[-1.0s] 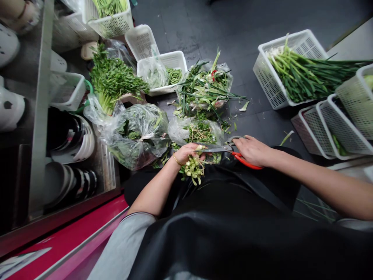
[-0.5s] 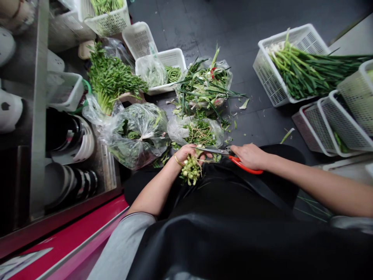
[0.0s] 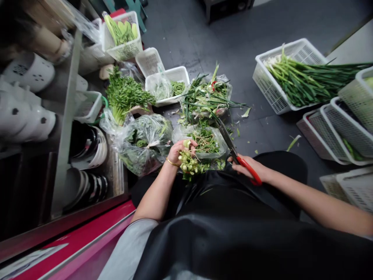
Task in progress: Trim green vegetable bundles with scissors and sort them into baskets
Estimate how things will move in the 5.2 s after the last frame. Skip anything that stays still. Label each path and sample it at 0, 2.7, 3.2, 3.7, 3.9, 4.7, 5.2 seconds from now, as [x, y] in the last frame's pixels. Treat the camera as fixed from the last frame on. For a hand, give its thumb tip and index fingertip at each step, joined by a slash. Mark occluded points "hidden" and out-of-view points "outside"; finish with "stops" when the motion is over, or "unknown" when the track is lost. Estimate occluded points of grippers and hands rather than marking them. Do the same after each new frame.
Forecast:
red-handled scissors: [234, 152] hidden [347, 171] [244, 139] [210, 129] [163, 89] [132, 100]
small bunch of green herbs: [189, 161] hidden outside hidden hidden hidden hidden
small white perforated basket: [87, 107] [87, 107] [87, 107] [87, 107] [87, 107] [87, 107] [90, 99]
left hand: [187, 149]/[196, 145] [262, 143]/[245, 138] [231, 148]/[220, 144] [142, 167]/[144, 163] [159, 146]/[164, 143] [123, 91]/[128, 96] [91, 106]/[93, 108]

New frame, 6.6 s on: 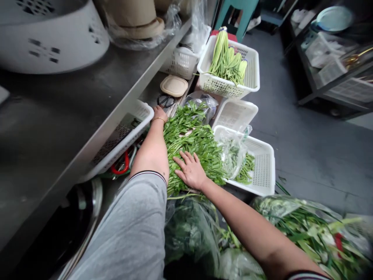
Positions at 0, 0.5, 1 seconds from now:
black-handled scissors: [166, 101] [166, 101] [181, 111]

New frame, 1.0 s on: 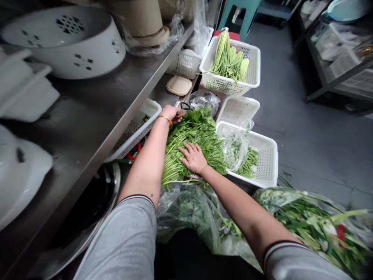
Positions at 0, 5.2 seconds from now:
large leafy celery bunch: [189, 144] outside
black-handled scissors: [185, 107] outside
right hand: [179, 159]/[178, 148] outside

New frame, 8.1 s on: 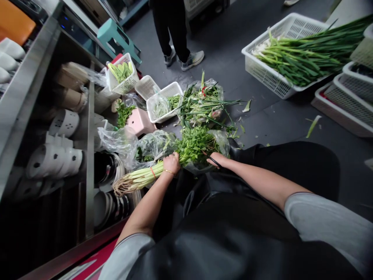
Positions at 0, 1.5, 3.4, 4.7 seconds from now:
large leafy celery bunch: [172, 162] [171, 154] [162, 162] [161, 154]
black-handled scissors: [211, 161] [208, 157] [210, 160] [205, 145]
left hand: [176, 162]/[175, 155] [169, 163]/[168, 158] [168, 164]/[170, 155] [168, 152]/[172, 149]
right hand: [207, 162]/[211, 167] [204, 160]/[205, 164] [209, 163]/[209, 166] [202, 150]/[202, 149]

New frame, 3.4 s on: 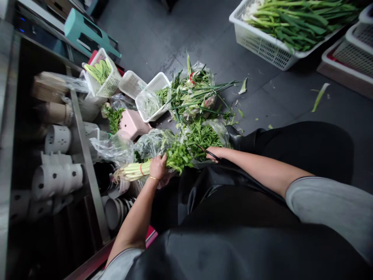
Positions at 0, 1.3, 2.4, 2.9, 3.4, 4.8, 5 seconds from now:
large leafy celery bunch: [160, 164] [150, 163] [168, 190] [184, 183] [172, 184] [179, 191] [175, 189]
black-handled scissors: [209, 154] [198, 143] [210, 154] [200, 157] [196, 150] [199, 155] [205, 155]
left hand: [167, 165]/[167, 155] [156, 160]/[163, 153] [182, 167]/[181, 165] [178, 186]/[194, 186] [183, 188]/[172, 182] [186, 191]/[176, 189] [184, 190]/[175, 187]
right hand: [208, 158]/[208, 160] [195, 149]/[195, 148] [208, 153]/[205, 150] [198, 159]/[196, 155] [205, 147]/[201, 136] [201, 155]/[201, 153] [202, 156]/[202, 150]

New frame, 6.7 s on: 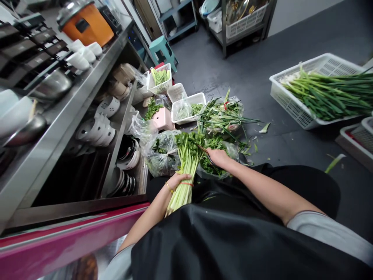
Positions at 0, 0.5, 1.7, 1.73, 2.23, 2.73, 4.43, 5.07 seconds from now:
large leafy celery bunch: [186, 167] [185, 169] [189, 173] [189, 173] [190, 167] [185, 160] [194, 167] [186, 165]
black-handled scissors: [206, 152] [205, 152] [206, 154] [206, 154] [209, 161] [227, 148] [219, 152] hidden
left hand: [191, 176]/[191, 176] [187, 176]/[191, 184] [192, 175]/[191, 172] [192, 175]/[190, 173] [193, 173]/[184, 161] [189, 164]/[187, 161] [191, 165]/[193, 169] [182, 163]/[184, 168]
right hand: [208, 153]/[208, 152] [206, 154]/[206, 153] [207, 156]/[208, 153] [207, 155]/[208, 153] [202, 152]/[199, 151] [222, 144]/[220, 135] [216, 149]/[217, 148] unknown

